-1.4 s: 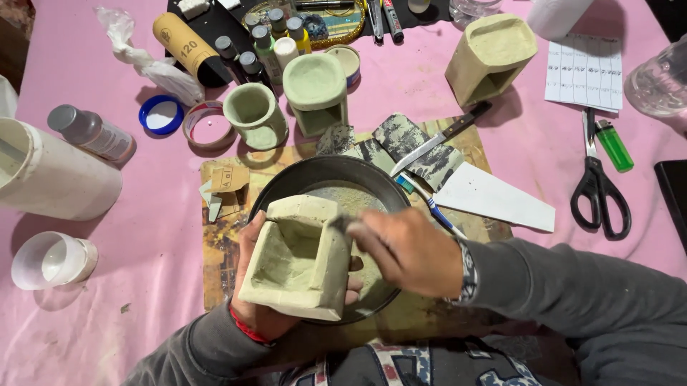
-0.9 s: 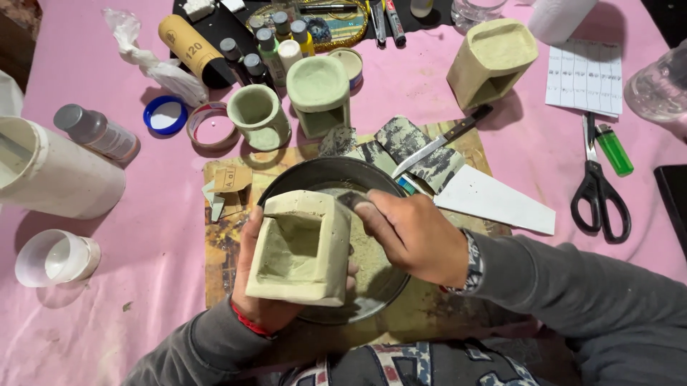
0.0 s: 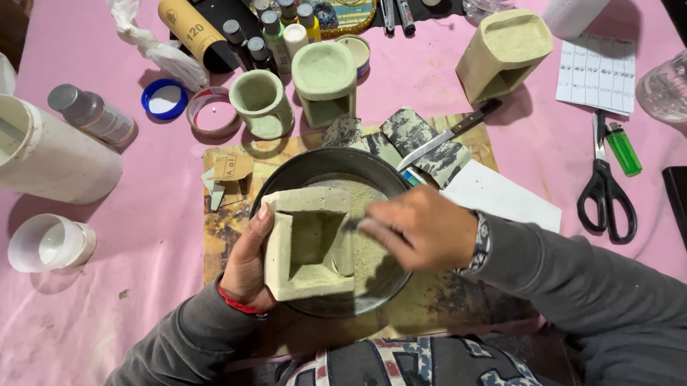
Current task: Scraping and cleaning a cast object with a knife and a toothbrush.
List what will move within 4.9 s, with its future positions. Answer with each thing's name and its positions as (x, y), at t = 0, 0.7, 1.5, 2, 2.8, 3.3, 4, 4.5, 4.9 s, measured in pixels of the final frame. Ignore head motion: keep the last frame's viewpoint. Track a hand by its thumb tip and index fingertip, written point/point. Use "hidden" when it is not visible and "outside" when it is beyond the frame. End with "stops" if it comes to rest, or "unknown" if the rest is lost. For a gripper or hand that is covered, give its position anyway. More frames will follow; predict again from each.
pale green square hollow cast: (308, 243) (307, 245) (297, 234) (299, 235) (296, 218) (318, 248) (294, 246) (299, 246) (300, 244)
red-handled knife: (354, 225) (353, 264) (360, 202) (366, 194) (388, 230) (391, 235) (373, 236) (358, 245) (351, 242)
left hand: (265, 209)/(306, 201) (263, 214)/(304, 203) (245, 197)/(288, 189) (245, 197)/(287, 189) (237, 253)/(281, 176) (271, 265)/(324, 196) (224, 234)/(283, 202) (261, 270)/(279, 188) (261, 264)/(283, 189)
right hand: (364, 227)/(385, 235) (362, 266)/(378, 257) (371, 210)/(392, 214) (375, 203)/(390, 217) (357, 272)/(341, 232) (379, 251)/(349, 199) (386, 232)/(404, 259) (365, 248)/(383, 262) (362, 251)/(378, 258)

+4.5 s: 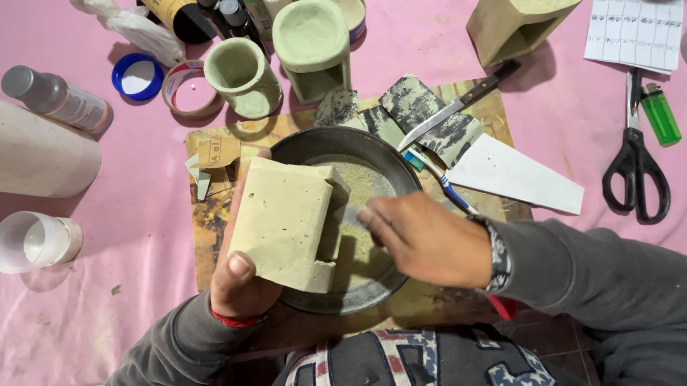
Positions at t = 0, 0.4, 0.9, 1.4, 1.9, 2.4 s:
red-handled knife: (355, 218) (348, 214) (351, 207) (351, 213) (347, 218) (344, 242)
left hand: (240, 257)/(265, 157) (240, 250)/(269, 158) (240, 236)/(272, 163) (241, 246)/(272, 160) (250, 247)/(273, 159) (264, 250)/(271, 160)
right hand: (363, 221)/(383, 234) (359, 225)/(378, 231) (360, 217)/(382, 228) (357, 223)/(378, 236) (365, 232)/(374, 242) (364, 258)/(375, 263)

